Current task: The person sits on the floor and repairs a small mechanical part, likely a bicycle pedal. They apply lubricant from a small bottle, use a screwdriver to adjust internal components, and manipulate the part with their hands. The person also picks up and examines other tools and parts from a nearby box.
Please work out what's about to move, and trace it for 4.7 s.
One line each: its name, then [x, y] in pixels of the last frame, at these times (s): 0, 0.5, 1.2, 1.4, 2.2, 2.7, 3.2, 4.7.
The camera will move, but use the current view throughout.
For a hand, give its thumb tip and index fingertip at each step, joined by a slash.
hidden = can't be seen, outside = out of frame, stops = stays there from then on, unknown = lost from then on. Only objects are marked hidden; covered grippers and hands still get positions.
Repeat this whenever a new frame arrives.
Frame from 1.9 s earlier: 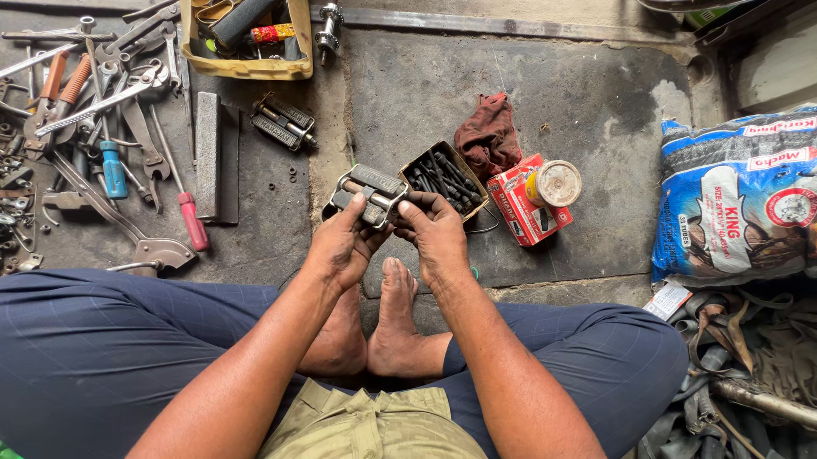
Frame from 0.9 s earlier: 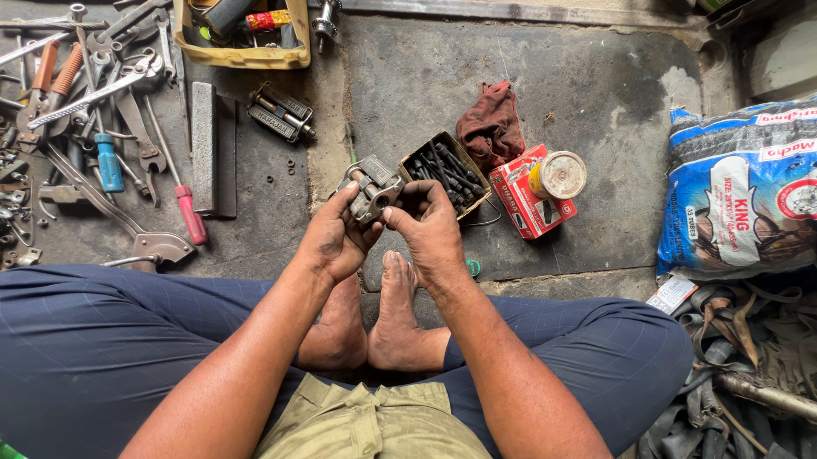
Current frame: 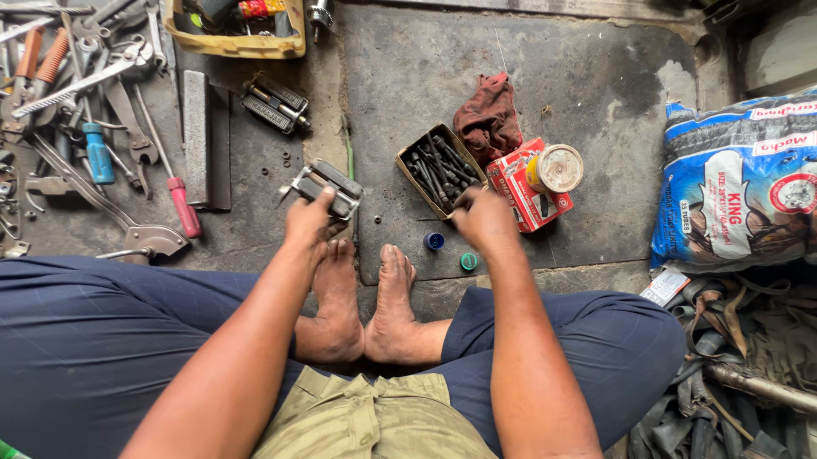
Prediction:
small blue bottle: [434, 241] [413, 230] [376, 211] [381, 205] [412, 217] [418, 221] [415, 218] [403, 235]
left hand: [329, 187]/[330, 192] [349, 196]/[339, 206] [369, 185]/[376, 186] [375, 186]/[378, 187] [406, 202]/[401, 197] [405, 203]/[401, 200] [395, 199]/[395, 195] [403, 230]/[403, 222]
right hand: [458, 212]/[459, 203] [438, 229]/[439, 218] [392, 204]/[396, 193] [405, 200]/[398, 193] [420, 209]/[415, 201] [414, 206]/[416, 206] [437, 199]/[419, 201] [423, 190]/[425, 190]

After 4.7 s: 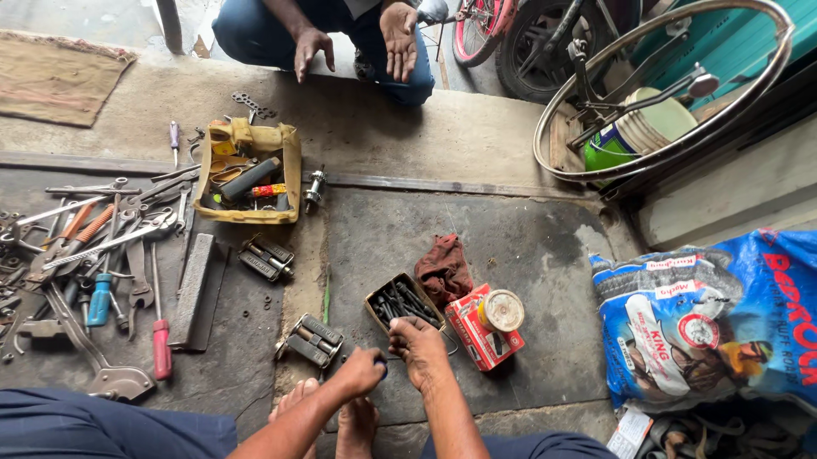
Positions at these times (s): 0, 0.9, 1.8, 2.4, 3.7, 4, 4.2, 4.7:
metal bicycle pedal: [313, 342] [313, 342] [317, 320] [322, 348] [330, 351] stops
left hand: [381, 365]/[382, 357] [349, 355]/[349, 330] [320, 340]/[314, 308] [334, 369]/[330, 322] [325, 357]/[341, 318] [324, 363]/[343, 321] [321, 367]/[342, 323] [322, 369]/[337, 331]
right hand: [397, 324]/[398, 324] [388, 339]/[382, 334] [386, 342]/[380, 337] [380, 333]/[376, 328] [356, 345]/[349, 336] stops

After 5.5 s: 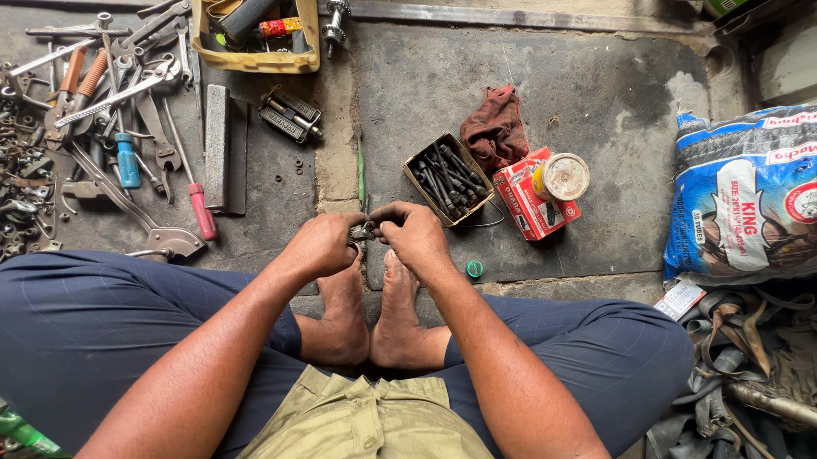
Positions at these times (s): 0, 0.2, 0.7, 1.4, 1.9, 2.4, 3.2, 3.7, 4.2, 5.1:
metal bicycle pedal: [360, 232] [359, 234] [359, 239] [359, 237] [358, 237] [361, 238] [351, 240] [349, 239] [349, 242] [348, 246]
left hand: [353, 251]/[365, 220] [352, 252]/[365, 223] [353, 255]/[364, 231] [353, 254]/[364, 231] [344, 254]/[365, 223] [347, 253]/[367, 224] [349, 232]/[351, 216] [354, 224]/[355, 211] stops
right hand: [382, 225]/[372, 216] [380, 228]/[374, 217] [381, 229]/[369, 221] [375, 228]/[369, 219] [373, 235]/[375, 224] [379, 236]/[377, 224] [399, 220]/[382, 210] [388, 223]/[377, 213] [387, 223]/[370, 216] [375, 227]/[369, 218]

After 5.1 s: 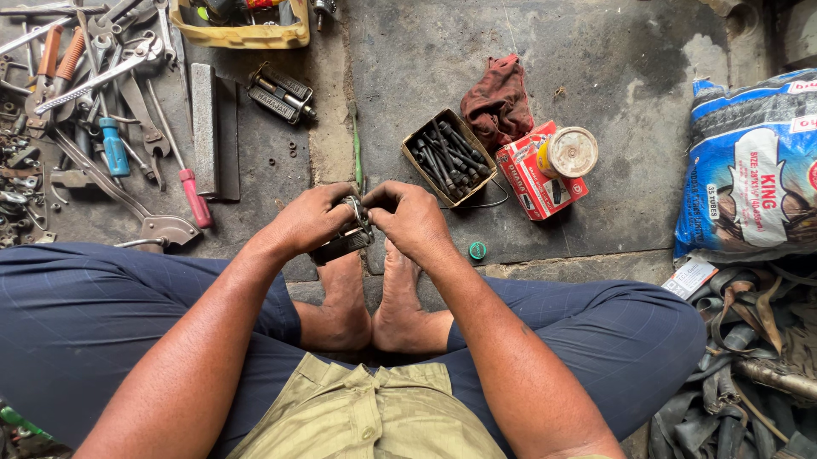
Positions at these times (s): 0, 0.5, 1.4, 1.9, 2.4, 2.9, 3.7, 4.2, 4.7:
metal bicycle pedal: [345, 232] [344, 237] [346, 234] [347, 232] [344, 229] [328, 194] [337, 200] [327, 209] [327, 209]
small blue bottle: hidden hidden hidden hidden [426, 227] [426, 227] [413, 214] [403, 205] [391, 208]
green bottle cap: [477, 250] [477, 250] [477, 250] [477, 250] hidden hidden hidden [413, 204] [399, 216]
left hand: [353, 207]/[352, 207] [356, 207]/[352, 210] [351, 212]/[357, 207] [353, 215]/[358, 210] [348, 213]/[356, 197] [340, 194]/[329, 176] [359, 204]/[361, 177] [383, 194]/[387, 176] [394, 189]/[408, 191]
right hand: [372, 212]/[366, 202] [376, 208]/[364, 200] [369, 219]/[366, 208] [368, 223]/[364, 205] [415, 198]/[407, 183] [477, 243]/[482, 237] [422, 232]/[422, 222] [407, 208]/[420, 190] [397, 222]/[406, 188]

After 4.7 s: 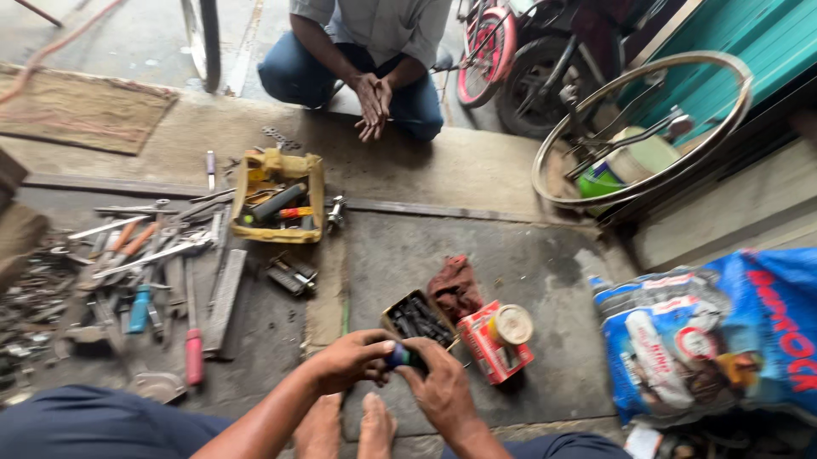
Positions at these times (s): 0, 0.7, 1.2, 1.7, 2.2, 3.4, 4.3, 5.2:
metal bicycle pedal: [335, 362] [335, 362] [335, 362] [343, 345] [318, 292] [305, 346] [328, 371] [321, 369]
small blue bottle: [393, 357] [405, 366] [465, 340] [507, 322] [507, 333] stops
green bottle cap: [407, 357] [419, 367] [475, 337] [514, 317] [517, 330] stops
black pedal spindle: hidden hidden hidden hidden hidden [387, 349] [369, 352] [350, 361]
left hand: [392, 345]/[401, 348] [407, 374]/[407, 352] [342, 360]/[332, 343] [338, 371]/[349, 336] [329, 307]/[302, 284] [325, 368]/[323, 323] [332, 389]/[358, 348] [332, 390]/[354, 349]
right hand: [400, 367]/[408, 340] [416, 356]/[413, 360] [525, 324]/[527, 310] [506, 322]/[516, 309] [408, 369]/[402, 359] [401, 331]/[403, 316] [380, 351]/[382, 328] [346, 373]/[346, 345]

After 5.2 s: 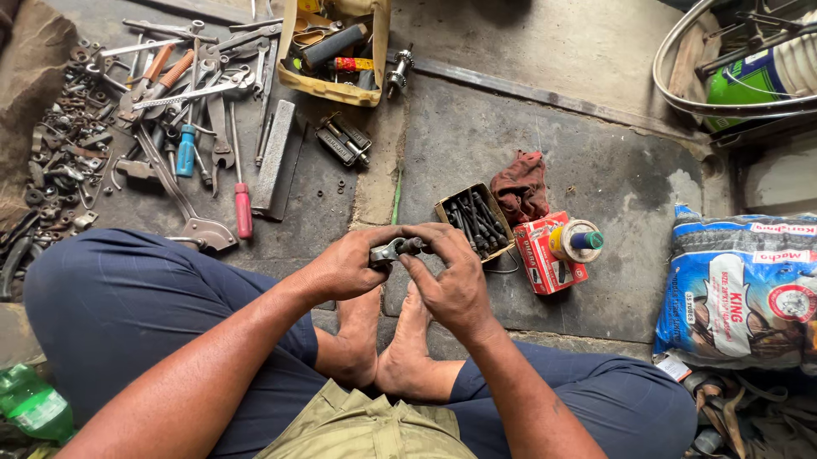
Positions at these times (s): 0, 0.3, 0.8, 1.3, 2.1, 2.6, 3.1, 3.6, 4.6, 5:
metal bicycle pedal: [389, 251] [388, 251] [389, 251] [390, 252] [391, 250] [390, 259] [390, 259] [393, 253] [353, 228] [341, 230]
black pedal spindle: [412, 245] [407, 245] [407, 244] [408, 245] [407, 245] [407, 254] [407, 253] [412, 248] [357, 242] [344, 238]
left hand: [385, 270]/[413, 232] [383, 271]/[412, 233] [383, 270]/[413, 233] [383, 270]/[411, 233] [380, 273]/[408, 236] [381, 276]/[411, 238] [381, 274]/[412, 238] [384, 272]/[413, 237] [351, 206]/[344, 182] [336, 205]/[335, 186]
right hand: [405, 257]/[409, 227] [414, 252]/[410, 234] [414, 250]/[407, 234] [415, 248]/[411, 232] [414, 253]/[410, 237] [416, 256]/[412, 242] [415, 256]/[410, 241] [409, 261]/[411, 236] [425, 250]/[424, 239] [413, 265]/[411, 262]

